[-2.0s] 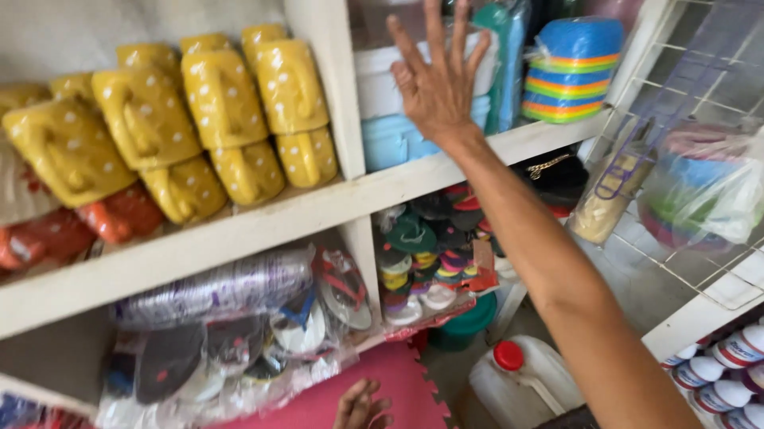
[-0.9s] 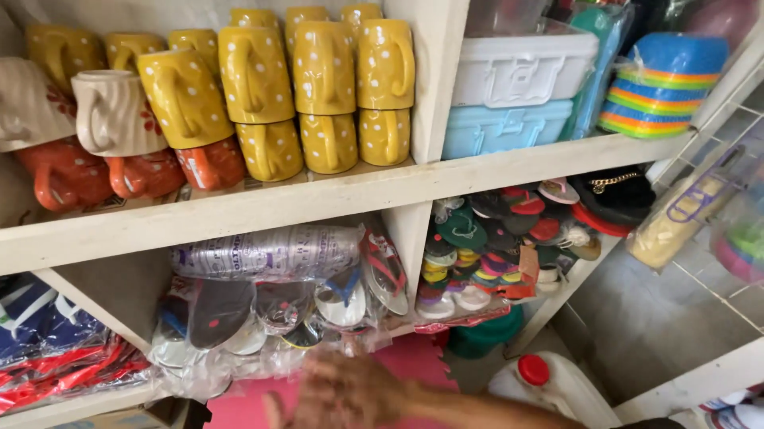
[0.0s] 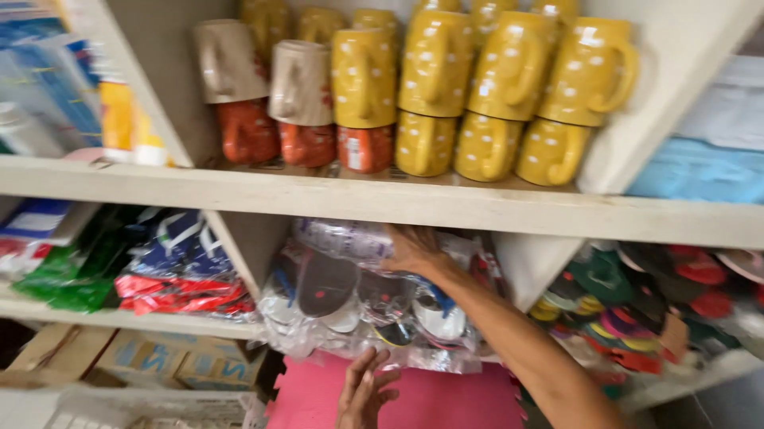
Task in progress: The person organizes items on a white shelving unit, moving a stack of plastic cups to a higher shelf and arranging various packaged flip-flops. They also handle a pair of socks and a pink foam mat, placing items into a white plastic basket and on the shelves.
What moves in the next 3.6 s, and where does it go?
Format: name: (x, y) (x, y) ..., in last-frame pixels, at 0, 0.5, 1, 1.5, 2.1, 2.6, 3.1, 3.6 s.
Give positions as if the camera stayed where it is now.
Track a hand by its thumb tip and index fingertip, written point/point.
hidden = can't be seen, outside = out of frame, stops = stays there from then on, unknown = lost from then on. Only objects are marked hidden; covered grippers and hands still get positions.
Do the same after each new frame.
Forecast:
wrapped stack of clear plastic cups: (372, 244) (376, 246) (380, 247) (382, 253) (388, 261) (390, 261) (389, 267) (414, 285)
left hand: (367, 375)/(371, 352) (297, 272)/(277, 257) (319, 233)/(297, 232) (322, 247)/(300, 254) (329, 271)/(301, 260) (339, 270)/(320, 262) (297, 287)/(301, 282) (370, 343)/(354, 312)
right hand: (382, 266)/(382, 213) (394, 280)/(385, 214) (431, 287)/(436, 240) (453, 260)/(467, 239) (455, 264)/(468, 247) (459, 267)/(470, 246) (470, 258)/(474, 235) (474, 265)/(478, 227)

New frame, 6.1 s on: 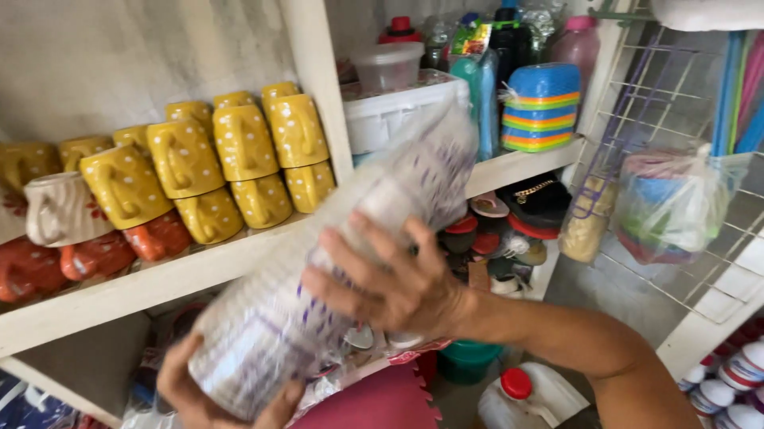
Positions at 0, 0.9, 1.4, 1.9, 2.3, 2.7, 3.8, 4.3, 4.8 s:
wrapped stack of clear plastic cups: (334, 265) outside outside outside outside outside outside outside hidden
left hand: (296, 375)/(191, 341) (403, 172)/(401, 129) (400, 154)/(393, 102) (398, 150)/(393, 100) (400, 153)/(395, 103) (400, 151)/(394, 103) (396, 151)/(396, 101) (394, 152)/(392, 104) (399, 185)/(391, 151)
right hand: (331, 286)/(308, 274) (453, 5)/outside unknown

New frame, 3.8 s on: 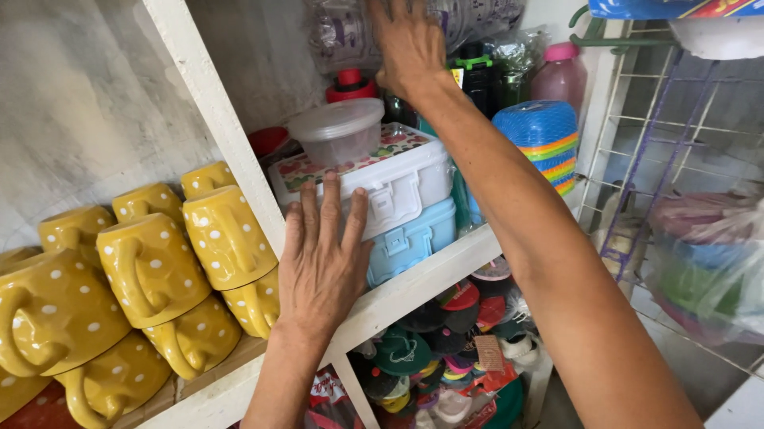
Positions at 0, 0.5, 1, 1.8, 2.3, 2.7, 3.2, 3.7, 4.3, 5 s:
left hand: (366, 246)/(357, 190) (364, 246)/(353, 193) (374, 301)/(357, 268) outside outside outside outside outside outside outside
right hand: (393, 70)/outside (396, 79)/(373, 24) unknown

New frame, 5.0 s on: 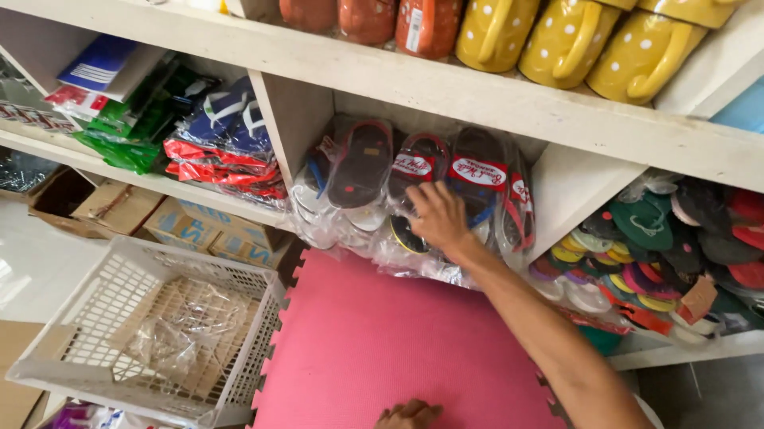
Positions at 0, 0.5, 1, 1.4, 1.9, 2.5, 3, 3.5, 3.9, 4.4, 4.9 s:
small packaged black flip-flops with red label: (414, 170) (430, 164) (413, 183) stops
left hand: (438, 414)/(430, 404) (417, 371)/(415, 342) (380, 248)/(363, 211) (360, 215)/(353, 202) (352, 211)/(352, 198) (420, 237)/(419, 210) (409, 231)/(414, 211) (463, 263)/(484, 240) (470, 262)/(482, 234) (465, 262)/(477, 239) (478, 280)/(473, 234)
right hand: (414, 209)/(411, 188) (431, 191)/(439, 172) (413, 239)/(416, 201) (443, 264)/(448, 216) (441, 249)/(450, 203) (478, 265)/(495, 221) (497, 252)/(505, 230) (499, 273)/(510, 244) (498, 280)/(517, 250) (500, 279)/(506, 253) (495, 280)/(500, 249)

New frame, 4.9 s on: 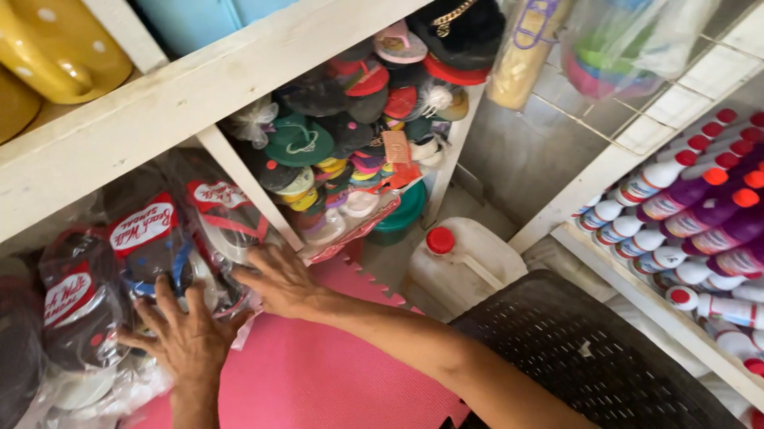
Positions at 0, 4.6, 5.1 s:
pink foam mat: (310, 375) (306, 377) outside
packaged black flip-flops with blue straps: (148, 241) (137, 252) (120, 249)
left hand: (250, 313)/(197, 289) outside unknown
right hand: (265, 294)/(235, 273) (169, 341)/(106, 314) (159, 328)/(90, 305)

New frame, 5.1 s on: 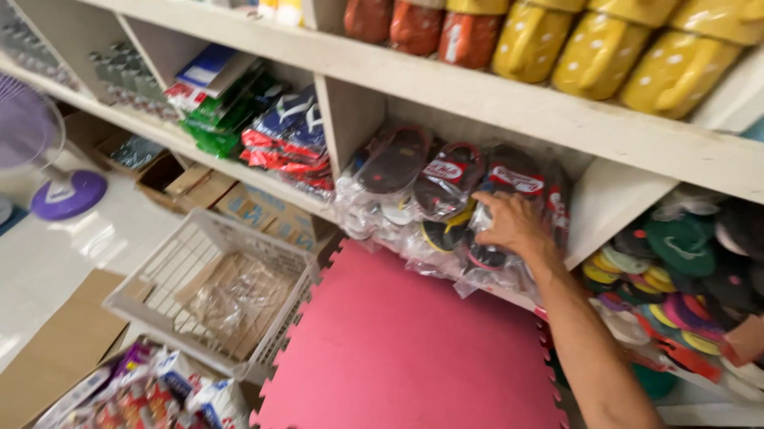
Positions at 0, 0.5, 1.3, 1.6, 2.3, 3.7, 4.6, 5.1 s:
pink foam mat: (427, 355) (504, 354) stops
right hand: (479, 239)/(473, 193) (486, 235)/(480, 190) (490, 262)/(494, 215) (495, 243)/(498, 218) (495, 254)/(492, 227) (509, 267)/(515, 228) (534, 277)/(546, 239) (525, 291)/(538, 263)

